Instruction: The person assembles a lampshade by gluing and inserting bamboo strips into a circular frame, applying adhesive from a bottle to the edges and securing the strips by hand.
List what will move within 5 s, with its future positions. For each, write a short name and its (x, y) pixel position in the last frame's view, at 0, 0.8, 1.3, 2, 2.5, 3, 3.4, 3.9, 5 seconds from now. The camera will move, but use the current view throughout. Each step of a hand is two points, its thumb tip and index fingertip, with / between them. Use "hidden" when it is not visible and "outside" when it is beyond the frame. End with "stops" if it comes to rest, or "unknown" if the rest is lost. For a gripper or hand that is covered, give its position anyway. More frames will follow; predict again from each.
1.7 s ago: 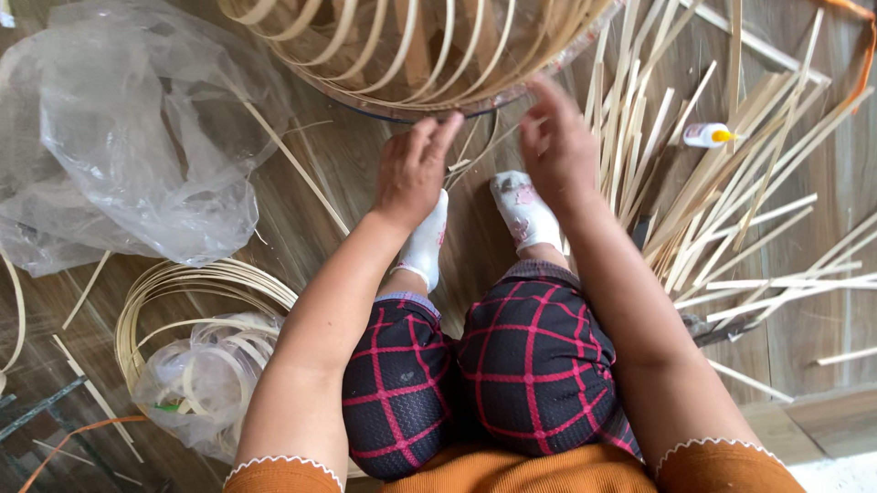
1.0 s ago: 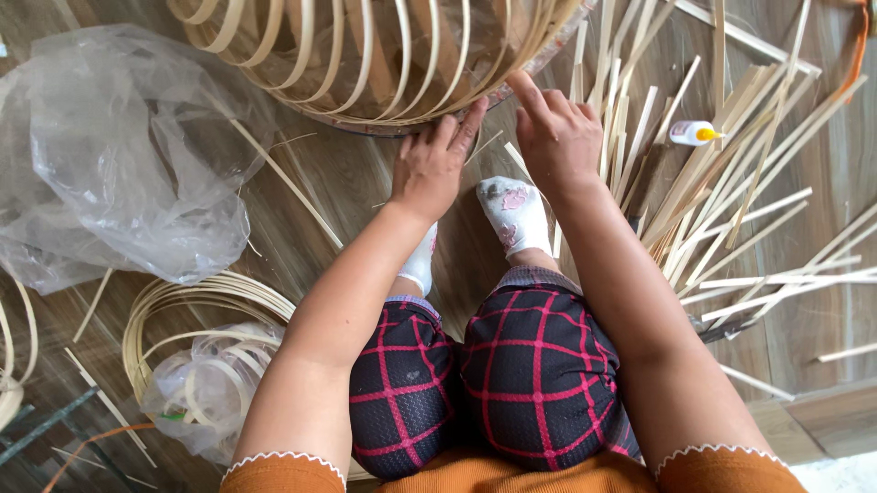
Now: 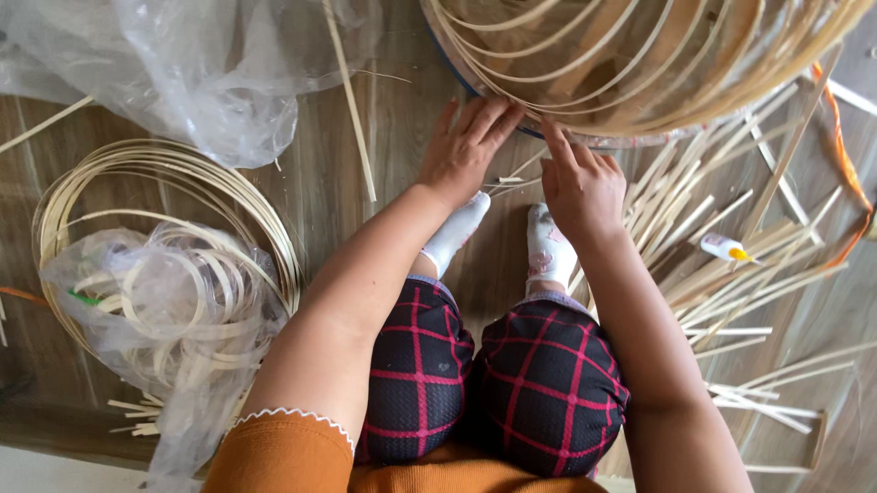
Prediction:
short bamboo strip piece: (510, 179) (510, 179) (510, 179) (510, 179) (510, 179) (510, 179) hidden hidden (621, 202)
left hand: (487, 136)/(518, 98) (479, 132)/(503, 91) (482, 139)/(515, 104) (491, 141)/(519, 104) (493, 133)/(528, 104) (485, 134)/(521, 107) (478, 142)/(517, 113) (480, 152)/(512, 124) (519, 196)/(536, 176)
right hand: (548, 159)/(543, 114) (562, 148)/(572, 117) (560, 123)/(566, 126) (552, 147)/(549, 117) (556, 157)/(562, 124) (534, 202)/(533, 189) (508, 190)/(511, 183) (509, 198)/(513, 189) (627, 216)/(628, 210)

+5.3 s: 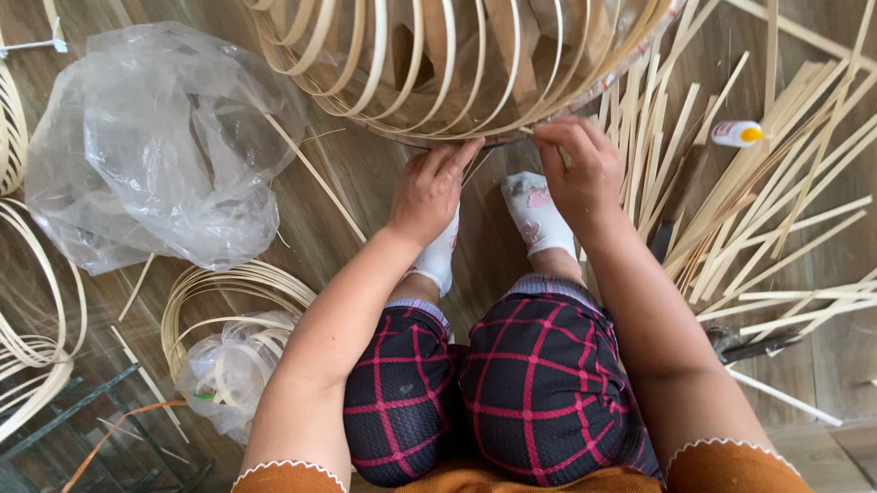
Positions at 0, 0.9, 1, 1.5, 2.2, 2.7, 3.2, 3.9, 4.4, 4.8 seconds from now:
left hand: (458, 173)/(480, 138) (469, 165)/(506, 130) stops
right hand: (541, 140)/(543, 134) (535, 123)/(538, 121) (536, 123)/(540, 122) (539, 124)/(549, 119) (533, 121)/(542, 120) (533, 125)/(540, 122) (522, 131)/(538, 125) (512, 147)/(518, 150) (513, 140)/(527, 142) (506, 141)/(516, 146)

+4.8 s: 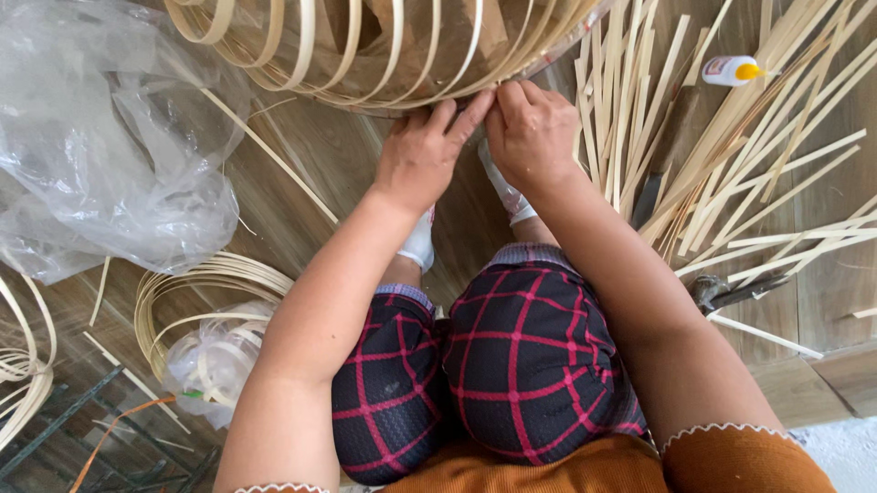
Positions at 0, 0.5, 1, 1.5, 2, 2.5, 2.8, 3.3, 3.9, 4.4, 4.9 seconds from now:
short bamboo strip piece: (504, 89) (507, 92) (511, 94) (522, 94) hidden hidden hidden hidden (527, 101) (530, 70) hidden
left hand: (453, 131)/(491, 89) (456, 133)/(502, 92) (463, 127)/(503, 79) (463, 125)/(507, 75) (445, 147)/(482, 102) (454, 143)/(486, 94) (451, 140)/(485, 93) (452, 137)/(494, 90) (457, 150)/(493, 91) (470, 145)/(515, 82) (463, 152)/(509, 92)
right hand: (493, 101)/(504, 105) (482, 162)/(495, 166) (522, 87)/(524, 91) (530, 100)/(533, 101) (580, 98)/(579, 100) (513, 82)/(534, 79) (504, 84)/(527, 86) (508, 78)/(518, 88) (546, 87)/(548, 93) (549, 79)/(557, 78) (531, 52)/(532, 65)

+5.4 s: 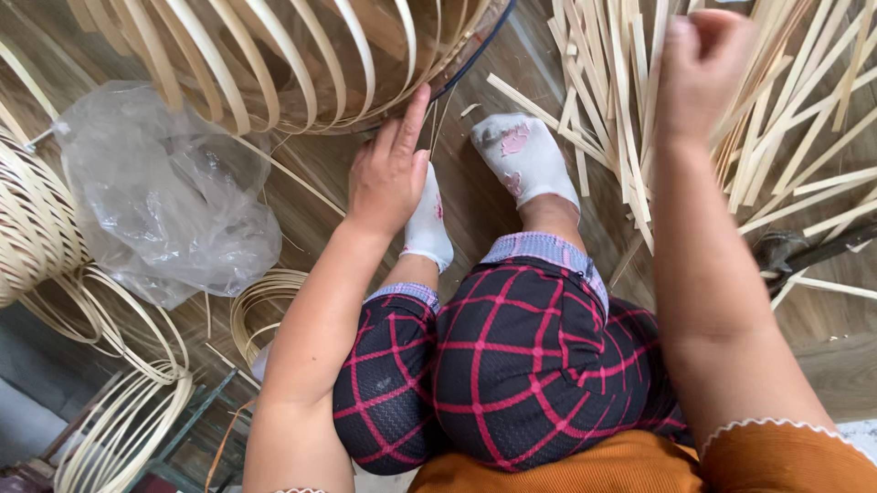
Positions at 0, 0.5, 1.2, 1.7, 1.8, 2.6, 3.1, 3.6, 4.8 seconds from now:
white glue bottle with yellow nozzle: hidden outside outside outside outside outside outside (593, 67) (647, 26)
left hand: (425, 157)/(420, 91) (425, 165)/(428, 98) (467, 106)/(479, 14) (467, 107)/(470, 14) (467, 107)/(470, 16) (471, 102)/(470, 9) (471, 101)/(469, 7) (448, 31)/outside outside
right hand: (674, 22)/(693, 15) outside outside outside outside outside outside (527, 97)/(564, 51) (553, 64)/(598, 16)

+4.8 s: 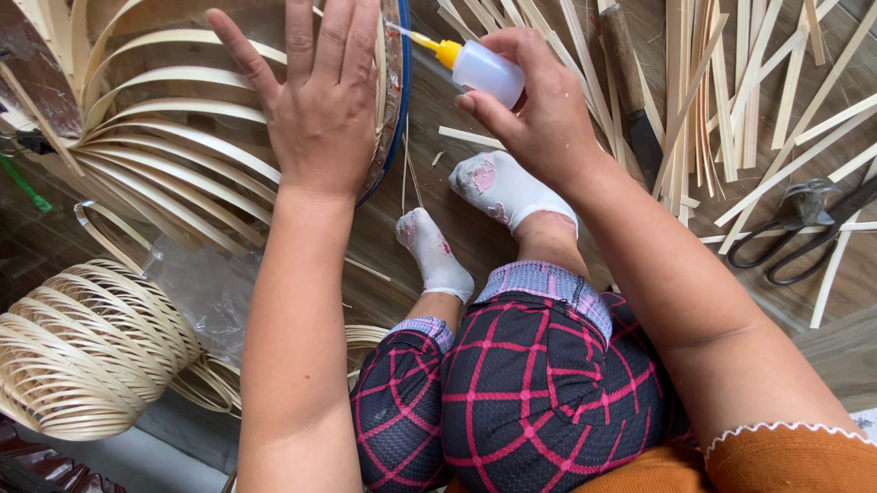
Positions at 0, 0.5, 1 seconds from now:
left hand: (364, 64)/(364, 10) (355, 57)/(366, 4) (348, 57)/outside

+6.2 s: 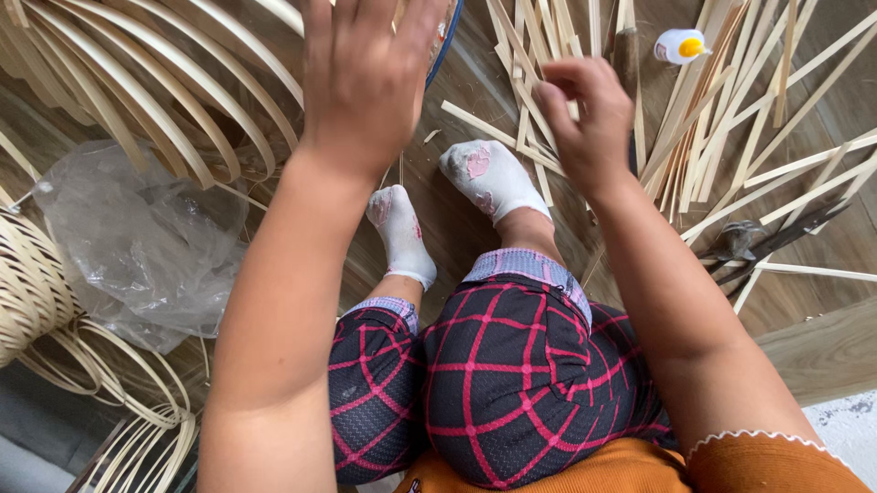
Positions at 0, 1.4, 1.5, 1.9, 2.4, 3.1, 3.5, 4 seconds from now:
right hand: (548, 88)/(555, 75) outside/(474, 3) outside/(474, 10) outside outside outside outside outside

